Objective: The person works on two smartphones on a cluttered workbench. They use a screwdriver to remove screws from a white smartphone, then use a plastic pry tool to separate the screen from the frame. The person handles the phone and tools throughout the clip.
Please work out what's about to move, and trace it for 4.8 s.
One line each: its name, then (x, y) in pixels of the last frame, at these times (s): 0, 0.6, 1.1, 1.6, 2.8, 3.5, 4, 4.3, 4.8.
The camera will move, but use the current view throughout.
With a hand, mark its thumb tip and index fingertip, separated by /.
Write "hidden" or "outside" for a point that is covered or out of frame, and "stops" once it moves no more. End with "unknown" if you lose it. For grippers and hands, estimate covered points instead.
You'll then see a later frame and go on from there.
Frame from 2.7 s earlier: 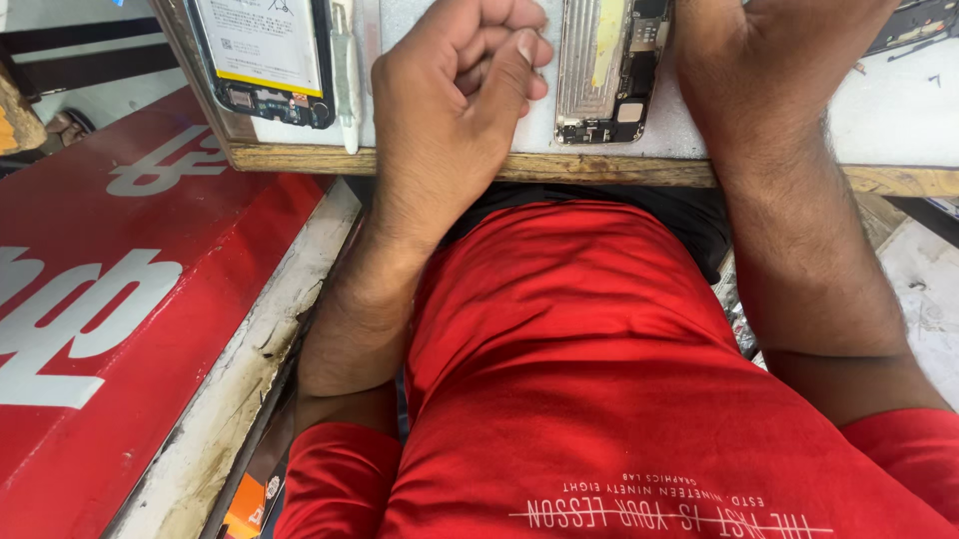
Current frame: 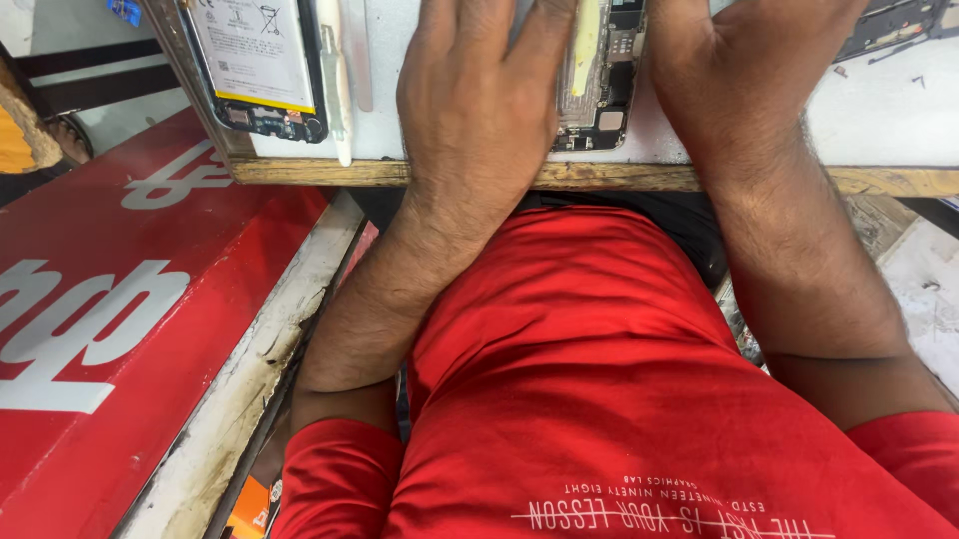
opened white smartphone with hinged-up screen: hidden hidden hidden (597, 56) (598, 48) (597, 43) (597, 40) (599, 36) (603, 35)
left hand: (518, 40)/outside (510, 53)/outside (480, 37)/outside (505, 81)/(532, 5) (528, 63)/outside (522, 64)/outside (523, 58)/outside (525, 54)/outside outside

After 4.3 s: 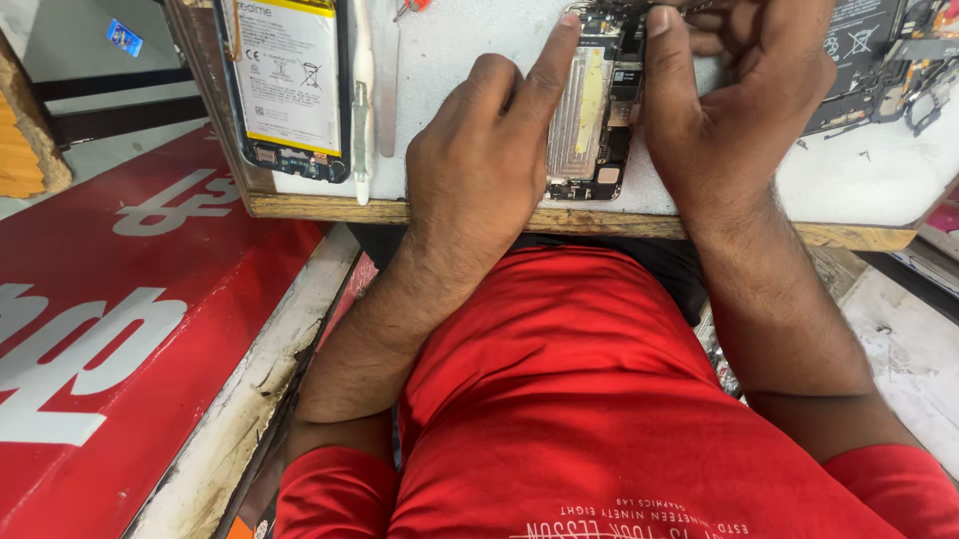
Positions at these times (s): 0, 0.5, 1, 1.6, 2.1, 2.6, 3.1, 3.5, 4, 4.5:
red precision screwdriver with white cap: (415, 3) hidden hidden (345, 85) (335, 62) (334, 61) (422, 45) hidden hidden hidden
left hand: (526, 110)/(558, 35) (397, 35)/(397, 1) outside (387, 86)/(219, 76) (367, 59)/(217, 48) (369, 55)/(219, 40) (464, 59)/(315, 4) (485, 18)/outside (484, 13)/outside (486, 14)/outside
right hand: (677, 13)/outside (678, 16)/(710, 14) (669, 19)/(715, 16) (687, 24)/(714, 0) (687, 17)/outside (684, 15)/(701, 21) (670, 11)/(689, 52) stops

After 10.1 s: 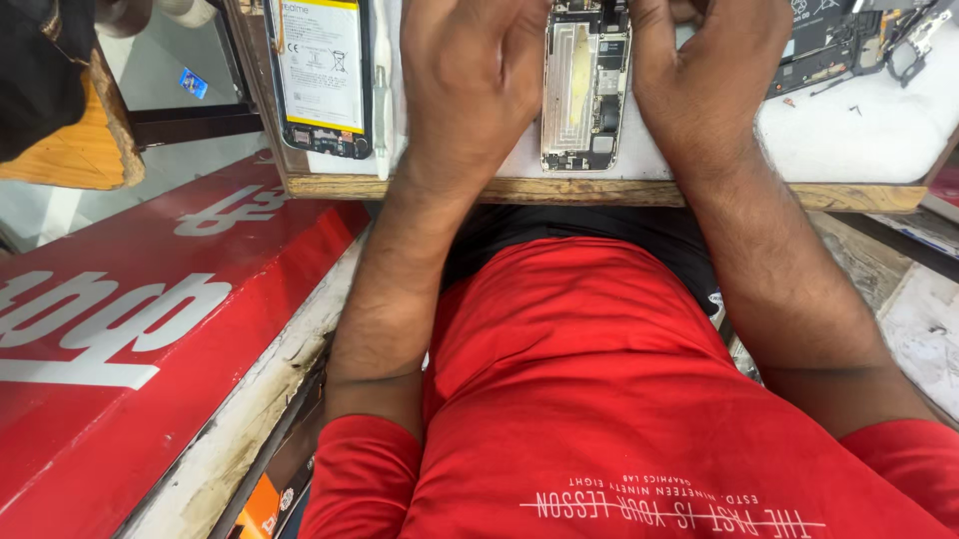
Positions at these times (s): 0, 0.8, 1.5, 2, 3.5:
right hand: outside/(664, 13) outside outside outside outside

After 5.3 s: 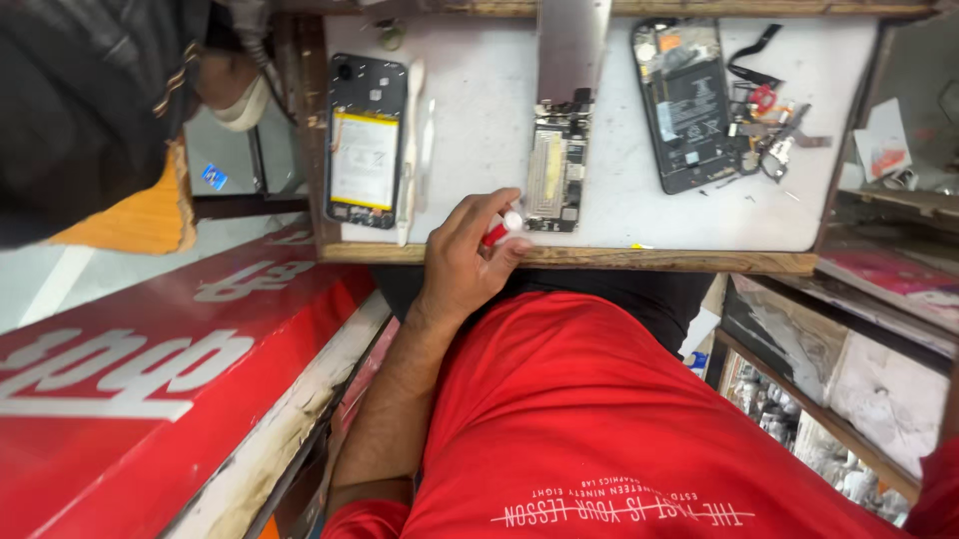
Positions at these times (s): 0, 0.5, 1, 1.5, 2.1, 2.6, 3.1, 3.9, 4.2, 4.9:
red precision screwdriver with white cap: (496, 234) (428, 192) (434, 142) (431, 149) (443, 147) (445, 150) (473, 142) (479, 148) hidden hidden
left hand: (534, 243)/(513, 191) (429, 189)/(425, 166) (448, 136)/(399, 103) (444, 143)/(391, 110) (463, 143)/(394, 105) (473, 147)/(398, 110) (503, 143)/(425, 101) (492, 143)/(448, 130) (493, 142)/(459, 150) (492, 143)/(471, 173)

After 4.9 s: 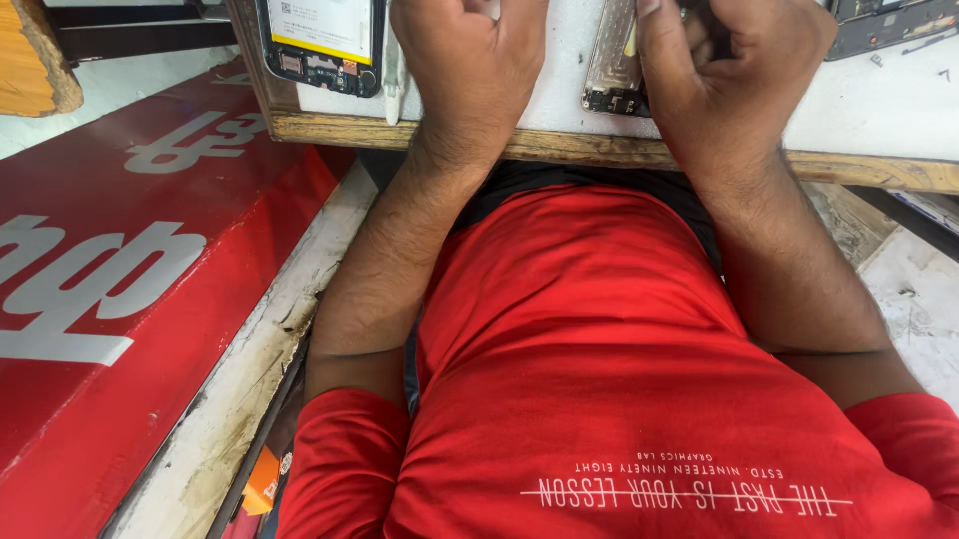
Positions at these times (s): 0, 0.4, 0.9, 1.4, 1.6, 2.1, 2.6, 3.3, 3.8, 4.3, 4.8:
red precision screwdriver with white cap: hidden hidden hidden hidden hidden hidden outside (477, 18) (469, 0) outside outside
left hand: outside/(497, 5) outside/(493, 8) outside outside outside outside (505, 18)/outside (493, 23)/outside outside outside outside
right hand: outside/(662, 28) outside/(667, 38) (660, 2)/(667, 40) outside/(666, 38) outside/(679, 38) outside (652, 4)/outside (664, 8)/outside outside (640, 8)/outside (635, 9)/outside

